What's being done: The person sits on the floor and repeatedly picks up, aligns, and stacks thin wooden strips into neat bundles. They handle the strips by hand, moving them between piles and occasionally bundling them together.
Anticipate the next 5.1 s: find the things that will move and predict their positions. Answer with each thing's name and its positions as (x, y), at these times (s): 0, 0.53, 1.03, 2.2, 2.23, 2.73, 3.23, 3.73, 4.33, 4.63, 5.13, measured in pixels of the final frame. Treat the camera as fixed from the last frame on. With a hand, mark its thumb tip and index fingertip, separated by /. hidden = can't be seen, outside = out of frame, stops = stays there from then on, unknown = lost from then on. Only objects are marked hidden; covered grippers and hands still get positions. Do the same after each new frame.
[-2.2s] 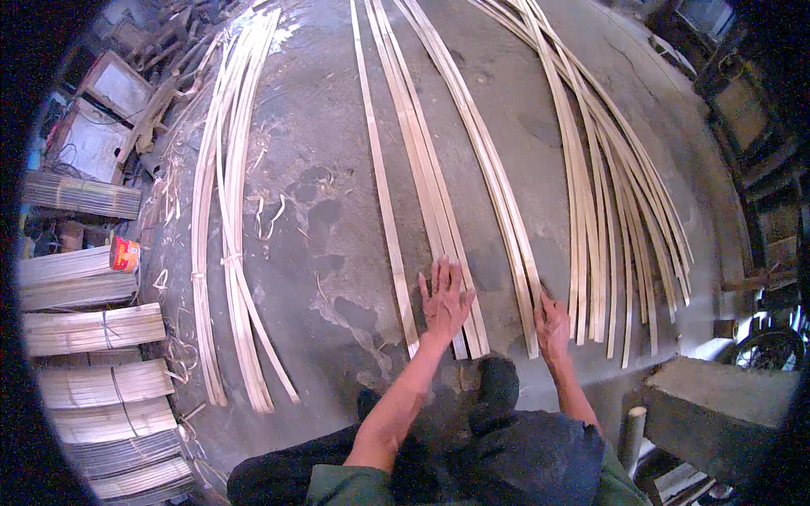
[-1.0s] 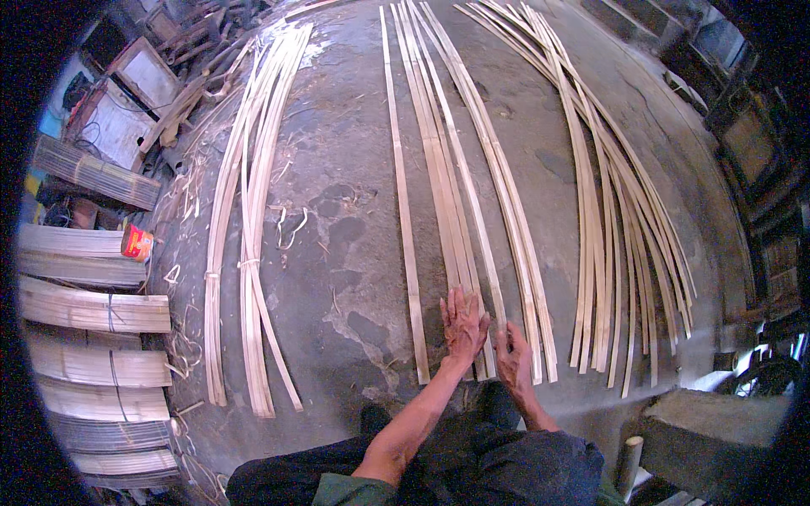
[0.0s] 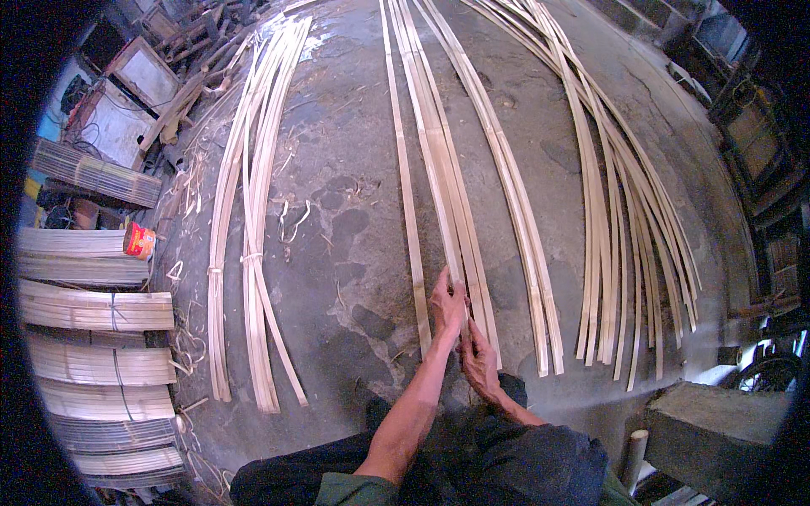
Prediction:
thin bamboo strip: (440, 183) (443, 184) (429, 182) (421, 181) (420, 182) (437, 182) (462, 181) (491, 188) (484, 189) (463, 187) (430, 185)
left hand: (459, 281)/(445, 265) (455, 280)/(450, 274) (449, 271)/(457, 275) (435, 276)/(437, 275) (436, 276)/(438, 276) (452, 267)/(454, 269) (478, 267)/(475, 263) (494, 299)/(483, 282) (498, 265)/(499, 273) (474, 262)/(479, 269) (445, 281)/(447, 283)
right hand: (464, 338)/(471, 317) (458, 346)/(462, 319) (456, 345)/(466, 316) (442, 349)/(446, 323) (443, 350)/(446, 323) (457, 343)/(461, 317) (477, 334)/(485, 309) (513, 325)/(522, 303) (500, 343)/(509, 319) (481, 336)/(488, 313) (452, 346)/(456, 323)

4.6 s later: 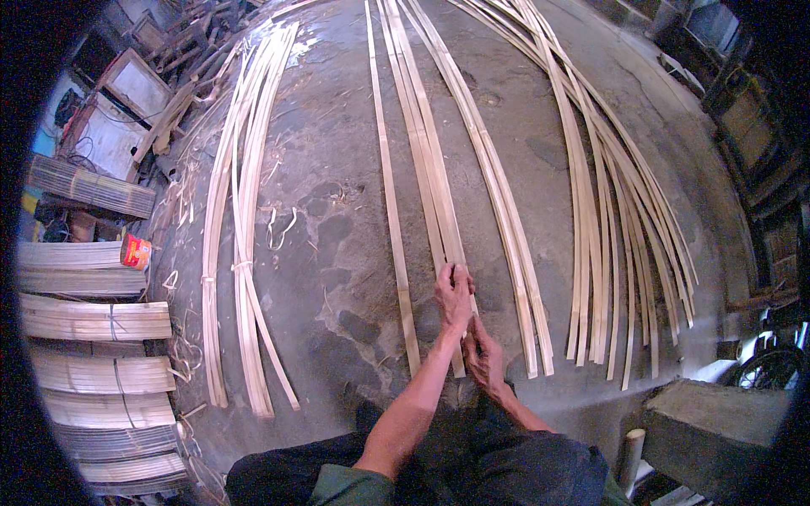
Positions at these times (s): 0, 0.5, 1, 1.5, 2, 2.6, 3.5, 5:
thin bamboo strip: (444, 190) (412, 189) (401, 197) stops
thin bamboo strip: hidden hidden hidden hidden (495, 204) (503, 209) (466, 198) (407, 191)
left hand: (458, 265)/(464, 272) (431, 284)/(435, 286) (411, 288)/(394, 277) (413, 294)/(397, 278) (414, 293)/(395, 279) (475, 307)/(463, 279) (476, 307)/(466, 279) (418, 287)/(403, 273)
right hand: (468, 339)/(475, 316) (440, 349)/(444, 326) (429, 354)/(429, 330) (431, 358)/(428, 330) (440, 347)/(443, 320) (524, 332)/(536, 315) (490, 334)/(503, 312) (441, 337)/(445, 317)

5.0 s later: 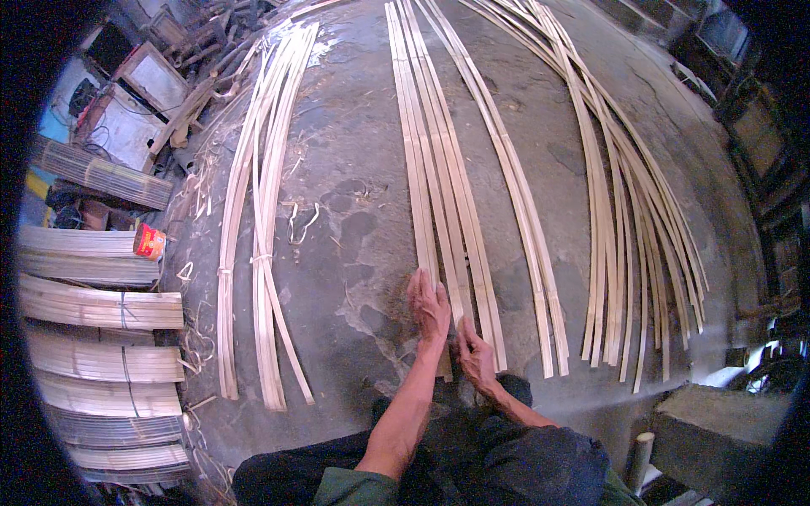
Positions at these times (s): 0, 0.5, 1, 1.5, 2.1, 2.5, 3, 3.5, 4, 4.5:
thin bamboo strip: (434, 190) (434, 196) (436, 204) (438, 236) (442, 197) stops
thin bamboo strip: (518, 190) (518, 190) (518, 190) (518, 190) (518, 190) (518, 190) (518, 190) (524, 208) (526, 195) (458, 192)
bunch of flat bamboo strips: (459, 190) (459, 190) (459, 190) (459, 190) (459, 190) (464, 195) (478, 211) (479, 203) (477, 192) (477, 192)
left hand: (440, 286)/(426, 271) (442, 287)/(431, 274) (446, 294)/(436, 277) (437, 290)/(433, 275) (469, 296)/(456, 274) (472, 295)/(453, 269) (484, 295)/(479, 286) (493, 284)/(481, 275) (484, 283)/(464, 266) (451, 285)/(439, 261)
right hand: (460, 335)/(465, 316) (462, 341)/(464, 324) (457, 346)/(464, 317) (453, 346)/(461, 317) (484, 344)/(505, 312) (494, 339)/(509, 312) (501, 347)/(509, 332) (540, 334)/(552, 316) (542, 336)/(553, 323) (477, 331)/(489, 310)

